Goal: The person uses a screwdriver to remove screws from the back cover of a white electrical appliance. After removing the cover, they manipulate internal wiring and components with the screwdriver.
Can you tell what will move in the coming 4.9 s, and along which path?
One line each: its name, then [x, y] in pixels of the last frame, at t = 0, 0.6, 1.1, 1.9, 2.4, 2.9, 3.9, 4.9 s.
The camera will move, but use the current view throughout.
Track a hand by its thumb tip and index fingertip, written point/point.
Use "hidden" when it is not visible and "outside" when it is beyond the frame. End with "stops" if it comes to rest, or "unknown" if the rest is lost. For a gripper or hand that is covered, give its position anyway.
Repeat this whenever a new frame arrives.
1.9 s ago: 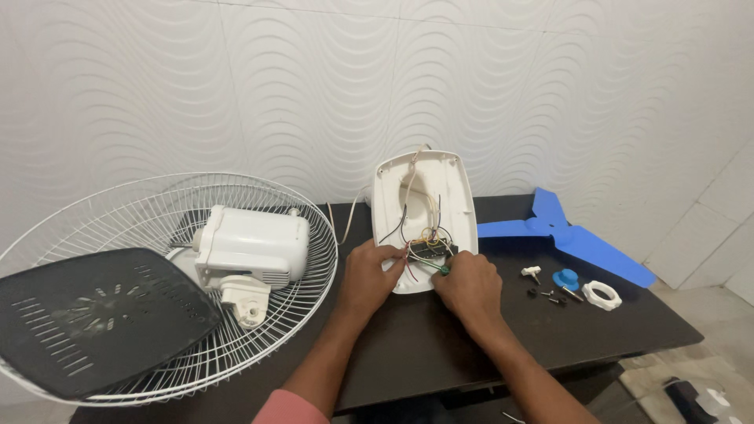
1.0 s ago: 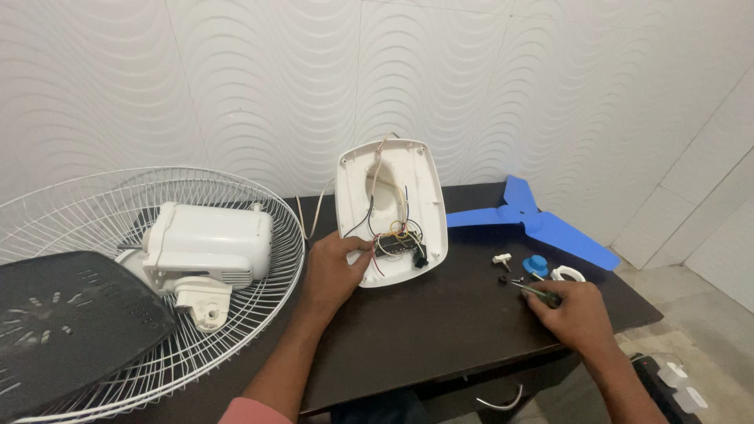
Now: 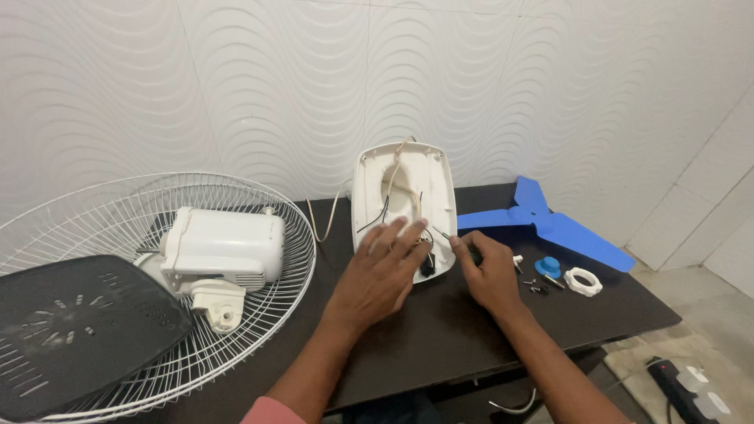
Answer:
green-handled screwdriver: [463, 246] [458, 252] [451, 259] [449, 261] [452, 258] [460, 246] [415, 264] [427, 260]
wired switch assembly with blue buttons: [417, 250] [410, 246] [397, 243] [389, 238] [344, 235] [357, 230] [392, 236] [392, 235]
white plastic fan base: [404, 212] [384, 213] stops
left hand: [410, 274]/[428, 242] [400, 262]/[408, 253] [394, 257]/[391, 234] [385, 242]/[385, 226] [329, 217]/[358, 204] [353, 229]/[367, 190] [377, 231]/[374, 205] [372, 233]/[374, 219]
right hand: [453, 239]/[459, 250] [445, 247]/[452, 255] [438, 256]/[446, 262] [435, 258]/[447, 263] [438, 253]/[447, 262] [442, 244]/[455, 255] [389, 265]/[398, 240] [406, 255]/[419, 218]

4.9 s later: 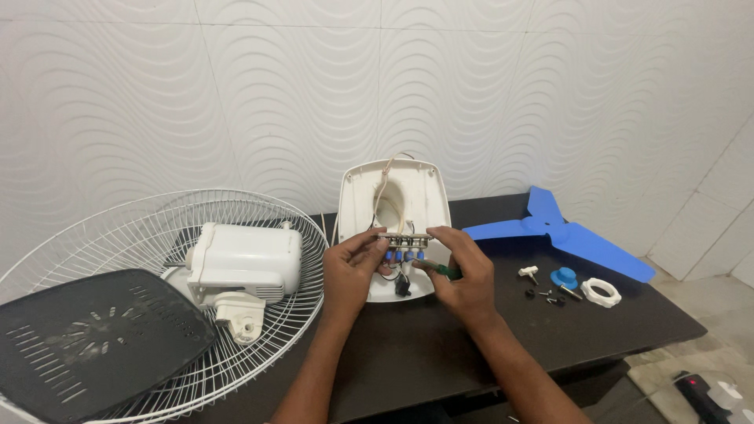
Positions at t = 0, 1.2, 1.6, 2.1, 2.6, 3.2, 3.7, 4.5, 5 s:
green-handled screwdriver: [439, 270] [453, 248] [449, 252] [446, 256] [446, 253] [443, 255] [445, 253] [473, 267] hidden
left hand: [385, 243]/[387, 229] [408, 262]/[398, 240] [403, 258]/[397, 242] [402, 259]/[393, 239] [408, 263]/[396, 237] [407, 258]/[395, 239] [407, 255]/[393, 237] [403, 250]/[389, 238] [397, 243]/[388, 234]
right hand: [419, 265]/[431, 229] [431, 252]/[434, 236] [429, 255]/[432, 232] [420, 260]/[428, 228] [421, 260]/[429, 232] [427, 259]/[428, 226] [438, 253]/[435, 229] [475, 248]/[485, 243] [423, 243]/[413, 227]

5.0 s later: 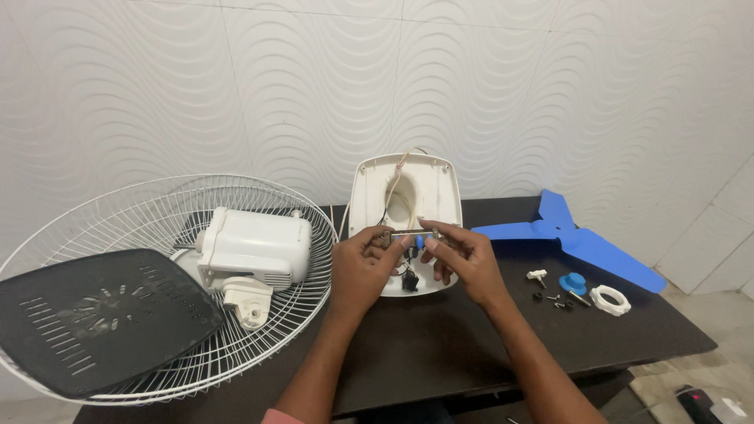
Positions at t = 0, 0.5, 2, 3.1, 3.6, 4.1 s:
left hand: [406, 240]/[396, 231] [395, 242]/[404, 242] [404, 240]/[405, 246] [394, 242]/[400, 239] [388, 233]/[397, 236] [384, 226]/[395, 240]
right hand: [432, 242]/[422, 225] [445, 237]/[427, 242] [432, 236]/[425, 251] [444, 232]/[440, 252] [434, 243]/[424, 218] [429, 250]/[430, 222]

